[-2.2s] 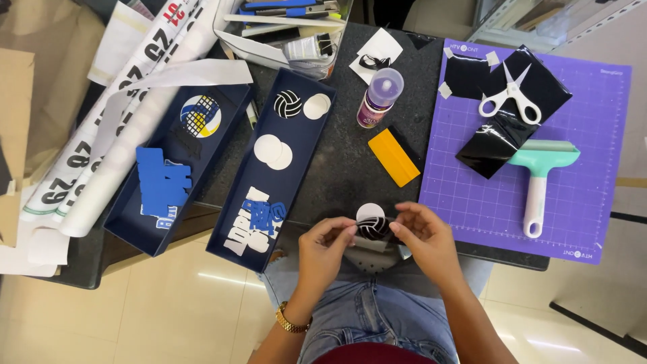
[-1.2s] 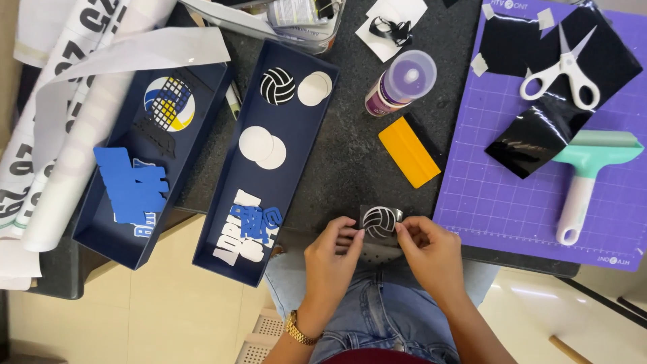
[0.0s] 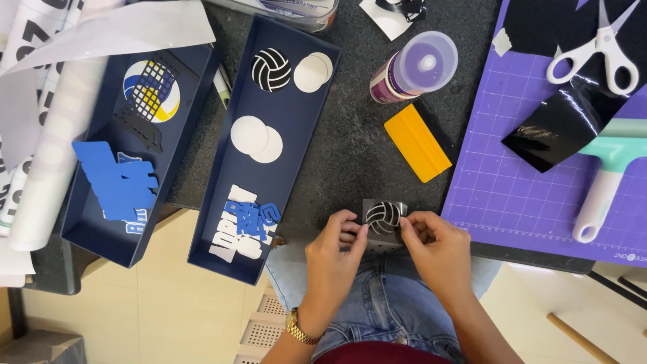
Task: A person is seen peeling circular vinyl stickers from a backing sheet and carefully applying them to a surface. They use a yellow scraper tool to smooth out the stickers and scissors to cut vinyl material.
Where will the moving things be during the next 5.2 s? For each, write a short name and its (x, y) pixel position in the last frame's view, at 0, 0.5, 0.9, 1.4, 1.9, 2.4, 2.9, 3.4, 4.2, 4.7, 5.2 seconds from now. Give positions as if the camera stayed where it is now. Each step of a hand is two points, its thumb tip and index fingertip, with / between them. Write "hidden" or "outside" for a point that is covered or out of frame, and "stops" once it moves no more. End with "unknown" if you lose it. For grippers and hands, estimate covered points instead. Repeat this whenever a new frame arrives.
round black-and-white volleyball sticker: (383, 217) (383, 217) (384, 217) (383, 216) (383, 217) (383, 218) (385, 221) (388, 227) (378, 243) stops
clear transfer tape square: (384, 219) (384, 218) (385, 218) (384, 218) (384, 219) (383, 220) (386, 223) (388, 228) (380, 247) stops
yellow scraper with black edge: (419, 142) (419, 142) (419, 142) (419, 142) (419, 142) (419, 142) (419, 142) (419, 142) (419, 142) (417, 141) (455, 192)
left hand: (365, 229)/(357, 218) (366, 230)/(357, 218) (367, 229)/(357, 216) (367, 229)/(358, 215) (366, 227)/(359, 215) (366, 227)/(358, 213) (367, 228)/(358, 212) (352, 228)/(353, 211) (387, 256)/(400, 209) (369, 249)/(373, 245) (366, 251)/(372, 249)
right hand: (403, 223)/(402, 228) (403, 223)/(402, 228) (403, 224)/(402, 228) (402, 223)/(402, 228) (402, 221)/(403, 225) (403, 220)/(408, 227) (403, 219)/(407, 227) (403, 220)/(406, 227) (425, 218)/(426, 223) (413, 148)/(438, 122) (472, 193)/(466, 179)

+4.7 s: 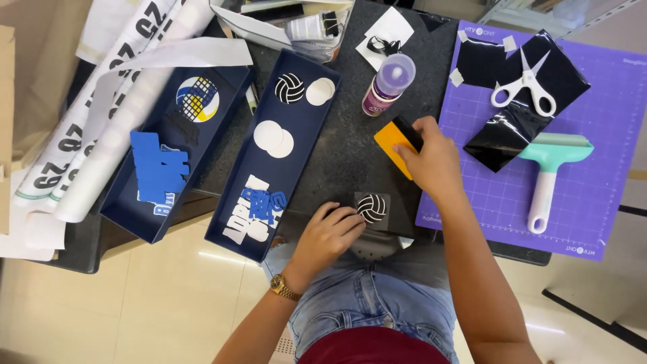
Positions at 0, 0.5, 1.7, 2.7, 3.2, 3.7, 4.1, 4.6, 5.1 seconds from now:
yellow scraper with black edge: (399, 146) (429, 183) (384, 176) (394, 167) (415, 153) (406, 168) (383, 184) (395, 171) (396, 167)
left hand: (361, 228)/(365, 226) (359, 226)/(364, 225) (374, 211)/(366, 195) (371, 209)/(362, 199) (371, 208)/(361, 199) (369, 207)/(369, 195) stops
right hand: (396, 148)/(415, 129) (441, 179)/(436, 169) (372, 184)/(385, 156) (379, 181)/(396, 155) (401, 164)/(419, 136) (388, 178)/(403, 153) (375, 184)/(390, 161) (381, 175)/(402, 151) (381, 177)/(399, 152)

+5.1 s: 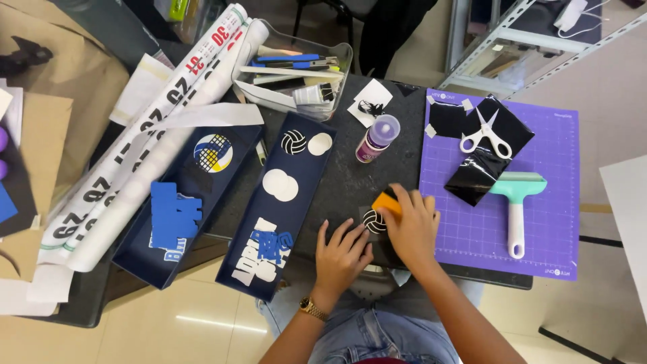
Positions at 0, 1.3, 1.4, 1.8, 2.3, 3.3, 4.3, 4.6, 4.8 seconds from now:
yellow scraper with black edge: (388, 204) (384, 224) (388, 211) (391, 215) (404, 208) (404, 210) (377, 206) (379, 198) (403, 168)
right hand: (377, 214)/(390, 191) (375, 226)/(391, 205) (377, 218)/(393, 199) (380, 221)/(397, 200) (392, 214)/(403, 186) (393, 214)/(405, 187) (366, 219)/(376, 195) (370, 204)/(383, 175) (401, 179)/(410, 151)

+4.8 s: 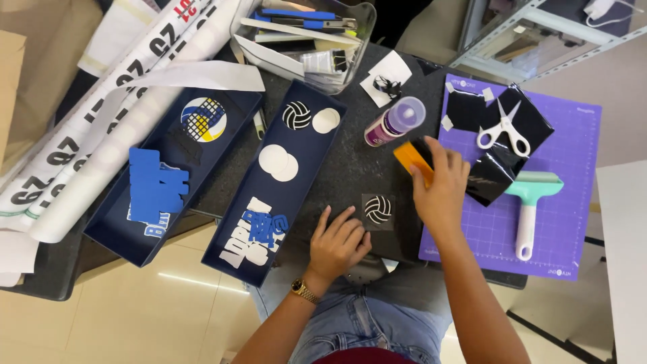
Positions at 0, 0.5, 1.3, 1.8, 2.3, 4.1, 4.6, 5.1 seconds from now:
round black-and-white volleyball sticker: (377, 209) (377, 209) (379, 220) (393, 239) (402, 269) (434, 239) (423, 217) (427, 236)
clear transfer tape square: (377, 212) (377, 212) (379, 220) (393, 238) (403, 260) (433, 239) (423, 216) (426, 231)
left hand: (368, 231)/(364, 229) (372, 229)/(370, 211) (375, 228)/(365, 191) (385, 232)/(388, 230) (383, 247)/(390, 259) (426, 242)/(423, 234) (410, 233)/(415, 222) (410, 251)/(417, 250)
right hand: (410, 171)/(425, 142) (392, 203)/(396, 199) (393, 215)/(393, 218) (408, 260)/(406, 262) (416, 294)/(419, 301) unknown

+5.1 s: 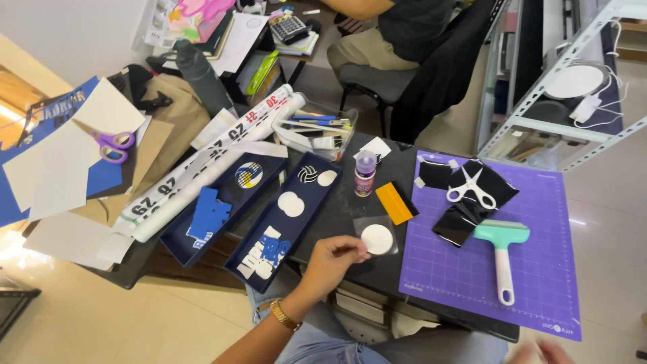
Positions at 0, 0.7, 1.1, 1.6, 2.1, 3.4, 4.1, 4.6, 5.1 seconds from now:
round black-and-white volleyball sticker: (376, 239) (370, 271) (372, 264) (373, 263) (381, 267) (396, 260) (405, 263) (408, 263) (420, 259)
clear transfer tape square: (376, 236) (340, 252) (342, 233) (347, 229) (355, 236) (361, 233) (355, 219) (350, 218) (338, 213)
left hand: (364, 251)/(368, 249) (369, 278)/(354, 261) (366, 269)/(365, 258) (368, 266)/(366, 255) (368, 266)/(359, 247) (357, 257)/(349, 239) (356, 256)/(346, 237) (350, 254)/(341, 237) (341, 238)/(340, 230)
right hand: (526, 350)/(514, 336) (383, 286)/(380, 275) (385, 278)/(381, 269) (390, 272)/(387, 270) (400, 270)/(396, 272) (419, 263)/(416, 265) (425, 262)/(421, 263) (429, 262)/(424, 263) (441, 258)/(436, 262)

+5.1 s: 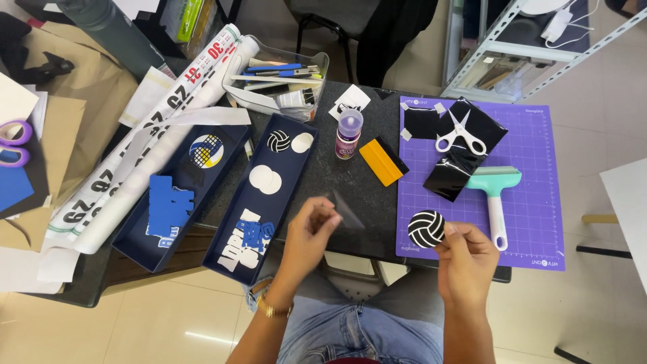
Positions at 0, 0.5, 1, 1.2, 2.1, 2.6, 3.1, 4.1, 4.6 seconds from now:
round black-and-white volleyball sticker: (427, 229) (369, 221) (367, 219) (367, 219) (371, 217) (370, 216) (370, 216) (328, 249) (349, 277)
clear transfer tape square: (347, 210) (336, 203) (328, 212) (328, 212) hidden hidden hidden hidden hidden
left hand: (338, 219)/(335, 210) (328, 218)/(327, 205) (348, 232)/(325, 211) (335, 258)/(320, 226) (373, 242)/(377, 214) (375, 247)/(376, 214) (374, 248)/(376, 215) (329, 254)/(330, 250) (289, 299)/(282, 261)
right hand: (449, 225)/(445, 230) (375, 212)/(375, 212) (373, 235)/(368, 228) (353, 249)/(349, 242) (376, 260)/(371, 284) (381, 240)/(378, 231) (387, 236)/(382, 230) (354, 279)/(342, 264) (360, 289)/(362, 292)

